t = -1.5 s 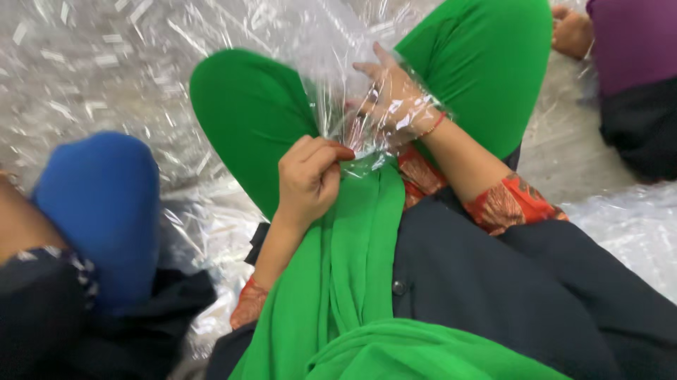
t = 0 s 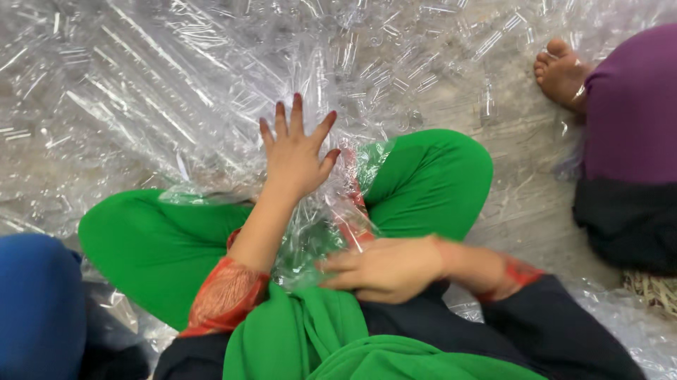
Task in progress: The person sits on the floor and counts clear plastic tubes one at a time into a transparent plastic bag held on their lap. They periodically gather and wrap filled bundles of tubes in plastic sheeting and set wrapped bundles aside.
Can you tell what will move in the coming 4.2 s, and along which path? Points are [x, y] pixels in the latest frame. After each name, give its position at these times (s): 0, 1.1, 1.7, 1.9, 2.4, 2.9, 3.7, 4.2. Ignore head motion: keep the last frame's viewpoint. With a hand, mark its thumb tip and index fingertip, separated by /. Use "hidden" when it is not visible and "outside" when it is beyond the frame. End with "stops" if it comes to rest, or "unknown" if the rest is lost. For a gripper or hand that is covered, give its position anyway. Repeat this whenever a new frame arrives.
clear plastic bag of tubes: [317, 153] [320, 151] [318, 154] [307, 147] [318, 124] [323, 125] hidden hidden
long transparent plastic bag: hidden hidden hidden hidden hidden [196, 173] [189, 246] [224, 228]
left hand: [339, 152]/[334, 111] [330, 145]/[307, 99] [186, 278]/[200, 258] [248, 255]/[253, 228] [133, 238]/[115, 237] [299, 174]/[256, 123] [100, 284]/[50, 295] [293, 266]/[293, 240]
right hand: [355, 301]/[320, 281] [340, 81]/[346, 77] [362, 254]/[360, 241] [326, 217]/[318, 182] [365, 170]/[367, 146] [325, 195]/[311, 188] [308, 289]/[292, 279] [424, 126]/[423, 109]

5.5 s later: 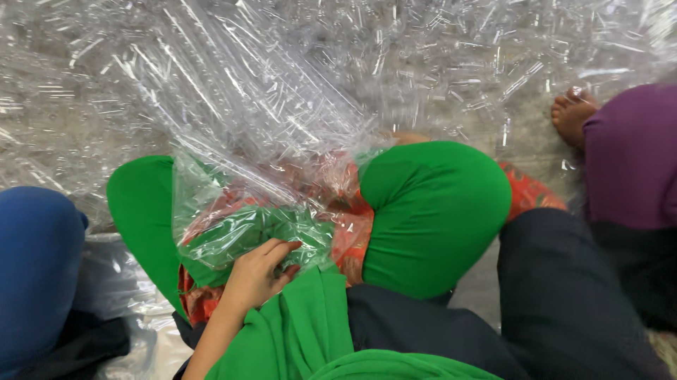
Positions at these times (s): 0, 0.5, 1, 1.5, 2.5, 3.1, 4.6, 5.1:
long transparent plastic bag: [243, 206] [242, 206] [245, 211] [253, 219] stops
long stack of clear plastic tubes: hidden hidden hidden hidden [324, 132] [372, 148] [365, 193] [365, 178]
left hand: [295, 269]/[298, 245] [297, 266]/[301, 242] [285, 284]/[292, 258] [273, 207]/[280, 179] [330, 109]/[334, 97] [359, 157]/[369, 125] [327, 197]/[358, 157] [327, 173]/[362, 144]
right hand: [397, 145]/[388, 138] [319, 118]/[342, 80] [339, 145]/[348, 140] [351, 93]/[356, 69] [352, 60]/[379, 26] [393, 115]/[402, 94] [396, 162]/[429, 134] [385, 167]/[419, 149]

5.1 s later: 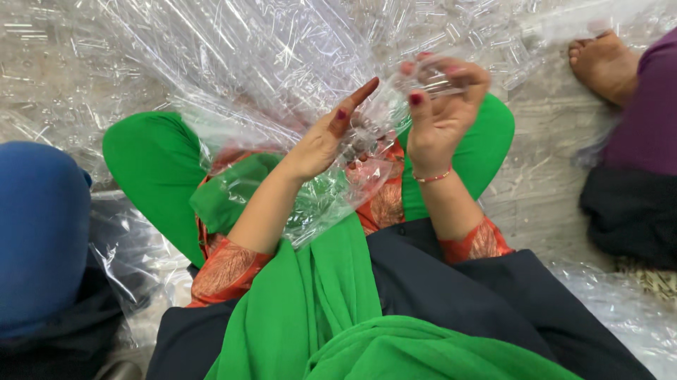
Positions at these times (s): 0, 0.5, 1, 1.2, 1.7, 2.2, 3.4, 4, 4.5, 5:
long stack of clear plastic tubes: [383, 111] [382, 108] [372, 98] [371, 96] [342, 66] [368, 94] [329, 116] [339, 91] [329, 105] [350, 107]
left hand: [345, 106]/[375, 77] [365, 138]/[373, 89] [361, 135]/[362, 87] [361, 132]/[361, 85] [344, 94]/[326, 34] [354, 134]/[359, 79] [330, 142]/[320, 96] [325, 140]/[329, 89] [314, 148]/[306, 100] [326, 147]/[331, 95]
right hand: [407, 95]/[443, 75] [423, 84]/[411, 95] [403, 75]/[401, 85] [392, 75]/[394, 81] [381, 43]/[400, 4] [420, 48]/[428, 42] outside [384, 58]/[364, 23] outside [466, 44]/[462, 23]

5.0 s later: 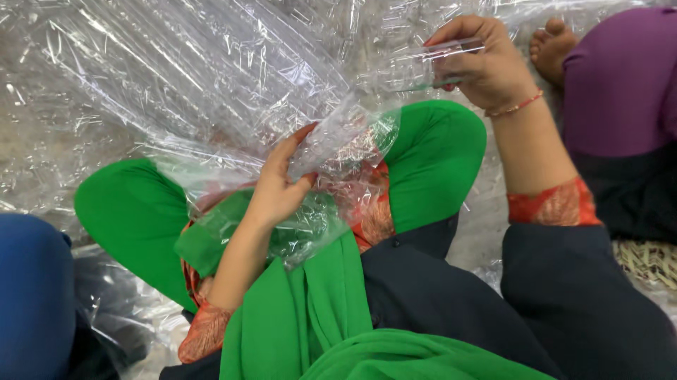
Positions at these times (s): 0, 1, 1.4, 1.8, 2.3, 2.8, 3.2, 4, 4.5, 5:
long transparent plastic bag: [243, 195] [243, 195] [243, 195] [243, 195] [243, 195] [248, 196] [229, 199] [170, 201] [161, 205] [154, 200]
long stack of clear plastic tubes: [330, 135] [354, 133] [344, 121] [319, 116] [285, 71] [361, 96] [345, 103] [373, 98] [392, 162] [288, 178]
left hand: [311, 177]/[310, 126] [308, 186]/[313, 136] [305, 178]/[306, 130] [307, 172]/[301, 125] [321, 145]/[290, 95] [228, 200]/[222, 180] [130, 205]/[131, 197] [303, 240]/[290, 216] [268, 225]/[254, 218] [248, 197]/[223, 198]
right hand: [439, 66]/[432, 46] [433, 80]/[423, 71] [449, 40]/[421, 19] [449, 1]/outside [329, 156]/[326, 112] [350, 180]/[343, 148] [341, 193]/[333, 161] [402, 164]/[398, 132] [439, 180]/[433, 148] [308, 230]/[293, 205]

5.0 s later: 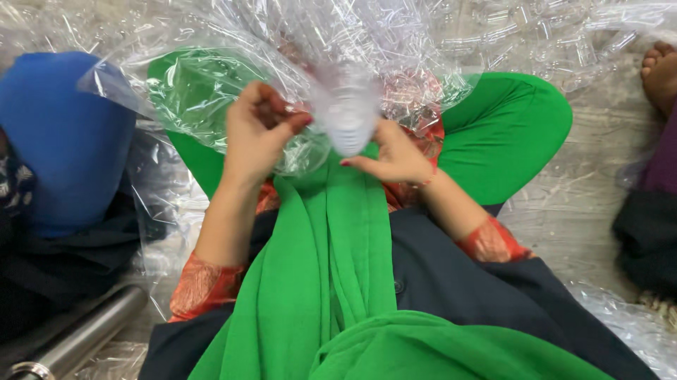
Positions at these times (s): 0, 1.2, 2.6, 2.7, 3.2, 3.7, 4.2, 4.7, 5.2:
long transparent plastic bag: [222, 84] [253, 91] [441, 24] [436, 44] [430, 69] [431, 52] stops
long stack of clear plastic tubes: [347, 106] [275, 73] [444, 12] [438, 32] [433, 62] [433, 62] [433, 62] hidden hidden
left hand: [304, 112]/[282, 105] [339, 189]/[350, 129] [420, 145]/[440, 132] [414, 149]/[441, 137] [376, 183]/[403, 170] outside outside [428, 12]/outside outside
right hand: [349, 166]/[342, 136] [330, 138]/[319, 102] [425, 86]/[440, 35] [420, 102]/[434, 52] outside outside outside outside outside

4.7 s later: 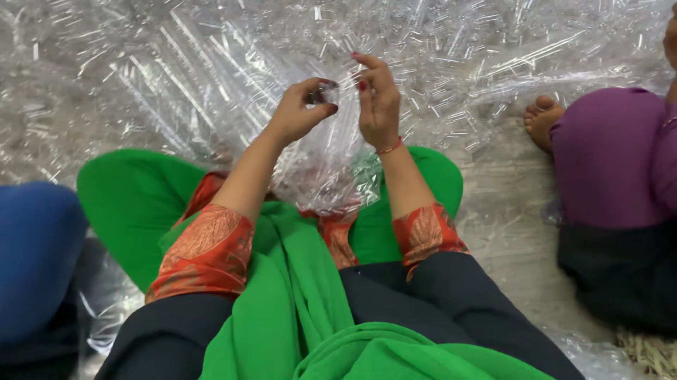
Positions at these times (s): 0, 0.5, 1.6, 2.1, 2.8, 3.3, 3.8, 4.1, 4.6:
short stack of clear plastic tubes: [326, 97] [305, 88] [294, 70] [297, 78] [276, 77] [274, 74] [273, 75] [264, 69] [294, 80]
left hand: [333, 109]/[332, 86] [300, 67]/[311, 61] [295, 63]/[294, 34] [298, 67]/[299, 36] [257, 47]/[277, 38] [243, 35]/[282, 31] [263, 51]/[275, 36] [247, 45]/[258, 39] [297, 76]/[297, 42]
right hand: [362, 82]/[357, 81] [345, 88]/[339, 71] [309, 35]/[302, 35] [310, 58]/[302, 57] [298, 4]/[297, 1] [308, 18]/[311, 26] [299, 3]/[296, 6] [285, 51]/[286, 6] [303, 58]/[308, 58]

